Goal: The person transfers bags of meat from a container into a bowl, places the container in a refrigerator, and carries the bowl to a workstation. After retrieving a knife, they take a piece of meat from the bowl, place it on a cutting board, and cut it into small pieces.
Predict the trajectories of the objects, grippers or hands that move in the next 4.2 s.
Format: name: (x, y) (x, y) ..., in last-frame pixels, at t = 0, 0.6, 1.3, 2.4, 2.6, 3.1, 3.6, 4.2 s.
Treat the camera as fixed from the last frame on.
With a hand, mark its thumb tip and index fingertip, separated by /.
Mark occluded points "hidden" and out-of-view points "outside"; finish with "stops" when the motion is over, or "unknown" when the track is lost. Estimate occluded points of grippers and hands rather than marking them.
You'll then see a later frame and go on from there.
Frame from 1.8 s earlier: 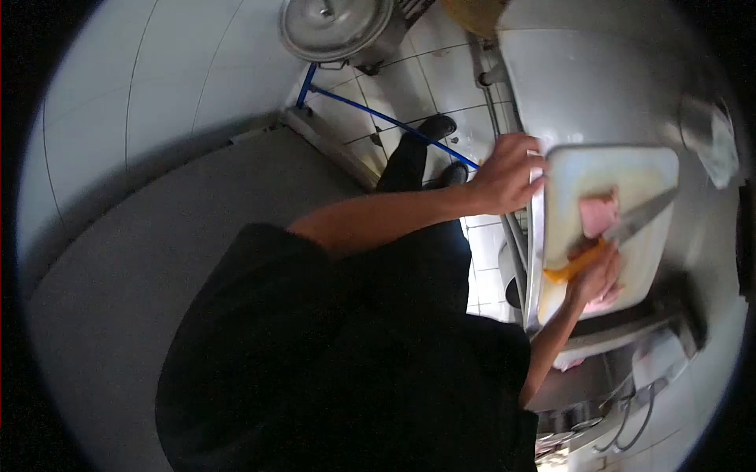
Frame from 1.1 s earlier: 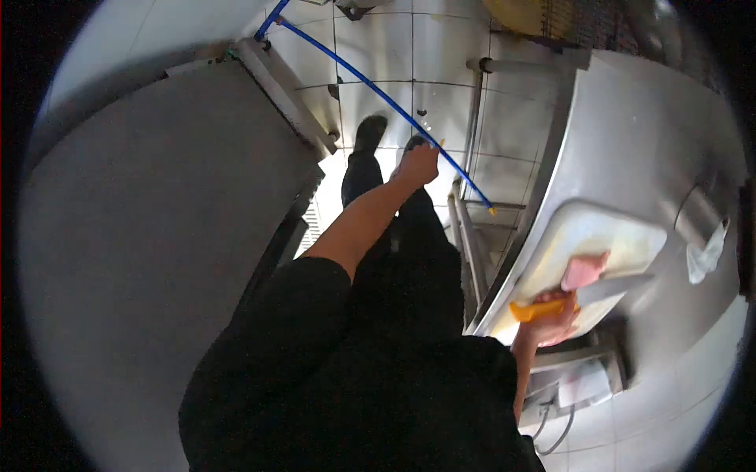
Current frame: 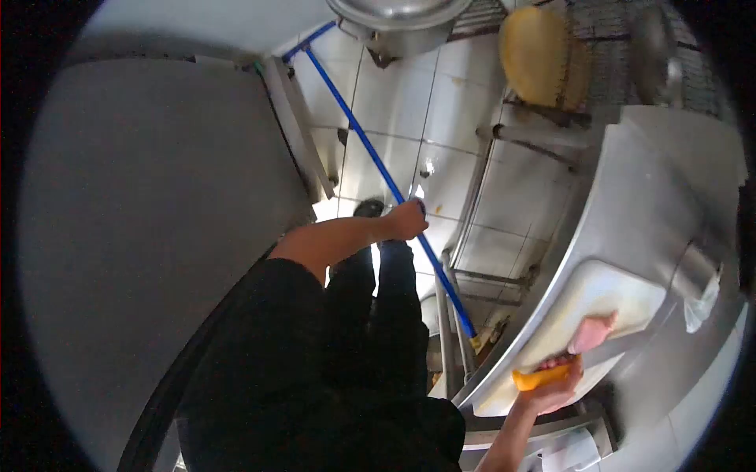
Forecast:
blue-handled floor squeegee: (384, 173) (244, 166) hidden hidden hidden hidden hidden hidden
large knife with orange handle: (585, 358) (586, 366) (593, 356) (527, 417) (530, 410) (585, 350) (605, 403) (580, 347)
left hand: (412, 232)/(413, 229) (328, 84)/(323, 58) unknown
right hand: (583, 361)/(569, 365) (584, 361)/(572, 359) (589, 359)/(569, 359) (495, 432)/(492, 434) (498, 427)/(495, 430) (573, 353)/(567, 358) (596, 412)/(590, 414) (566, 355)/(563, 358)

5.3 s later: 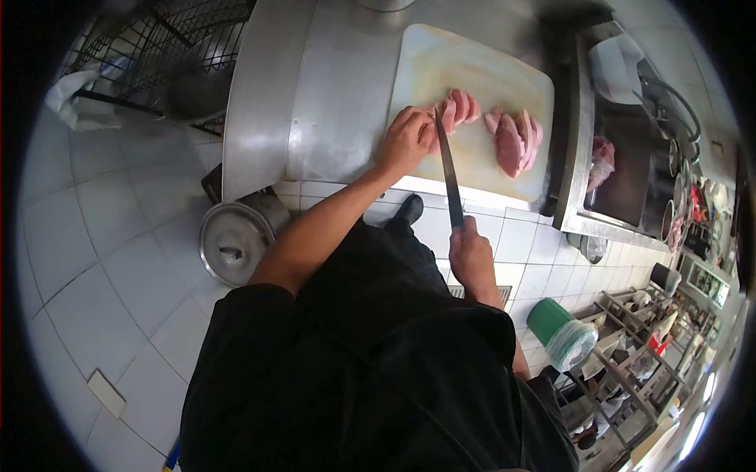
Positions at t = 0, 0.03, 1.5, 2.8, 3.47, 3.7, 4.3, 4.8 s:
large knife with orange handle: (455, 203) (454, 203) (530, 162) (458, 166) (462, 145) (446, 162) (457, 109) (429, 124)
pink chunk of raw meat: (442, 120) (443, 120) (438, 115) (445, 110) (434, 106) (439, 108) (430, 107) (437, 108)
left hand: (430, 126)/(429, 121) (432, 125)/(431, 121) (449, 137)/(461, 100) (444, 97)/(441, 92) (419, 86)/(418, 80) (430, 92)/(426, 89) (417, 100)/(416, 91) (414, 114)/(419, 104)
right hand: (457, 230)/(462, 227) (456, 231)/(461, 228) (528, 176)/(524, 181) (456, 185)/(463, 184) (464, 157)/(471, 159) (446, 181)/(454, 184) (452, 119)/(458, 123) (428, 136)/(436, 135)

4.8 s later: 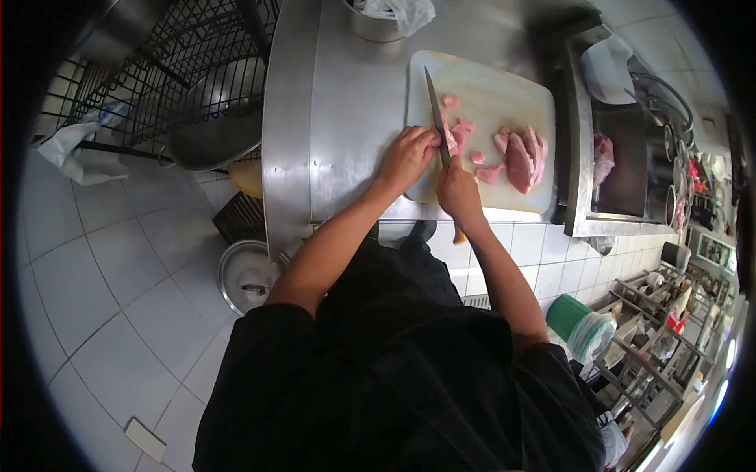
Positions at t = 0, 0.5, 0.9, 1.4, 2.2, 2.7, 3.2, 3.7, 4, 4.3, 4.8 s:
large knife with orange handle: (445, 156) (498, 127) (538, 164) (532, 236) (524, 211) (506, 231) (527, 238) (556, 261) (560, 256) (561, 261) (528, 252)
pink chunk of raw meat: (449, 137) (456, 120) (459, 96) (459, 96) (462, 97) (453, 94) (459, 97) stops
left hand: (431, 149)/(435, 138) (455, 122)/(456, 108) (469, 150)/(476, 144) (490, 186)/(496, 174) (477, 125)/(476, 120) (466, 67)/(461, 60) (484, 113)/(486, 94) (481, 119)/(488, 110) (508, 149)/(517, 141) (521, 150)/(526, 143) (501, 174)/(503, 165)
right hand: (445, 168)/(452, 165) (500, 136)/(496, 141) (538, 179)/(531, 183) (533, 259)/(534, 261) (525, 230)/(526, 232) (511, 250)/(514, 252) (529, 255)/(529, 260) (553, 274)/(548, 281) (557, 269)/(553, 277) (558, 275)/(553, 282) (530, 269)/(530, 273)

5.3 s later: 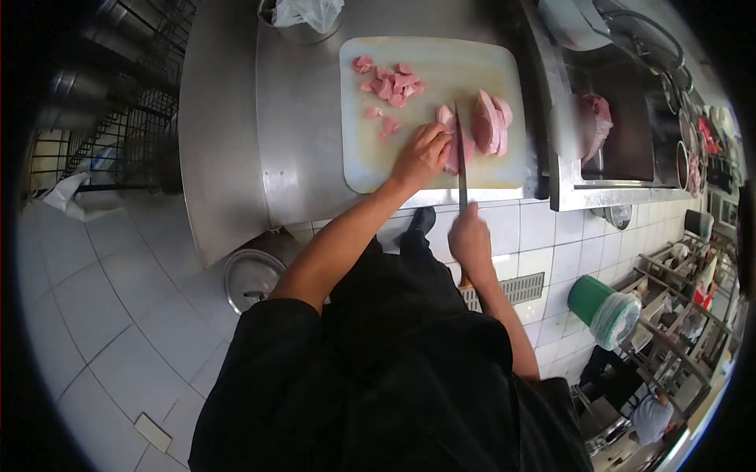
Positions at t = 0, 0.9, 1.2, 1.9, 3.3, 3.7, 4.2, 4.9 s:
large knife with orange handle: (463, 195) (468, 209) (462, 189) (470, 168) (536, 187) (495, 215) (462, 221) (457, 179)
broad slice of raw meat: (455, 144) (451, 145) (452, 141) (448, 141) (454, 142) (445, 146) stops
left hand: (448, 147)/(448, 139) (446, 144)/(444, 134) (445, 144)/(444, 135) (437, 128)/(436, 122) (448, 151)/(474, 141) (438, 166)/(435, 131) (437, 158)/(442, 134) (436, 141)/(438, 131)
right hand: (460, 213)/(468, 212) (469, 228)/(474, 231) (460, 205)/(468, 204) (470, 184)/(477, 182) (532, 198)/(530, 207) (497, 236)/(502, 236) (460, 239)/(469, 237) (458, 192)/(464, 193)

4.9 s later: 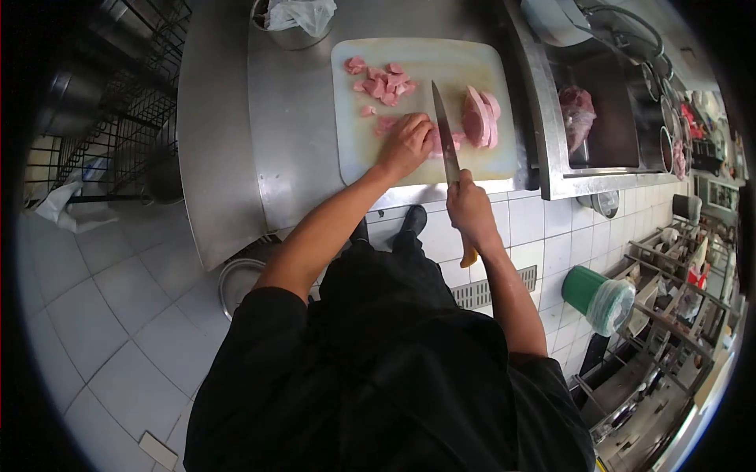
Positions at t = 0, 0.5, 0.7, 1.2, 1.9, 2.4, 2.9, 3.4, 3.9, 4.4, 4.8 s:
large knife with orange handle: (452, 172) (442, 113) (447, 133) (437, 167) (431, 155) (426, 122) (421, 155) (422, 120) (413, 155) (411, 138) (455, 118)
broad slice of raw meat: (437, 142) (430, 138) (422, 136) (432, 132) (427, 132) (438, 124) (428, 121) (435, 117) (425, 119) stops
left hand: (430, 137)/(431, 127) (428, 134)/(429, 127) (420, 132)/(418, 126) (422, 134)/(423, 129) (412, 137)/(411, 130) (414, 139)/(413, 134) (404, 139)/(402, 132) (406, 142)/(407, 134) (395, 152)/(396, 143) (396, 145)/(398, 139) (414, 163)/(413, 137)
right hand: (454, 184)/(460, 185) (444, 123)/(448, 126) (446, 142)/(452, 143) (434, 184)/(443, 180) (429, 166)/(437, 167) (424, 132)/(432, 131) (418, 168)/(426, 169) (418, 129)/(424, 132) (408, 164)/(416, 168) (404, 151)/(412, 155) (454, 125)/(451, 128)

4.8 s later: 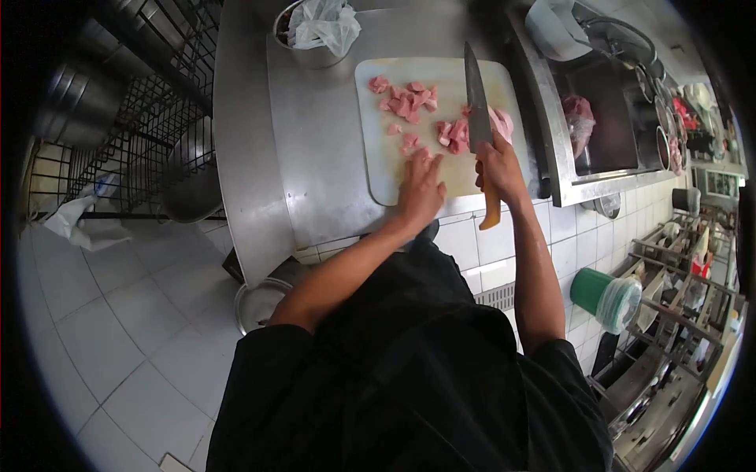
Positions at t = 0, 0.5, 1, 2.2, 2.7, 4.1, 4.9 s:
large knife with orange handle: (481, 137) (514, 120) (486, 110) (572, 206) (563, 195) (536, 219) (520, 215)
broad slice of raw meat: (454, 135) (458, 112) hidden hidden hidden hidden hidden
long fat-edged slice of raw meat: hidden hidden hidden (495, 125) (473, 125) (415, 150) (405, 159)
short fat-edged slice of raw meat: hidden hidden hidden (508, 130) (500, 122) (477, 145) (486, 149)
left hand: (442, 179)/(441, 155) (456, 119)/(456, 113) (454, 83)/(442, 79) (516, 150)/(495, 118) (481, 144)/(492, 123) (424, 164)/(414, 142) (480, 151)/(478, 140)
right hand: (481, 143)/(477, 146) (521, 129)/(515, 134) (494, 116)/(491, 119) (572, 218)/(568, 222) (564, 208)/(563, 215) (543, 231)/(542, 238) (526, 232)/(529, 232)

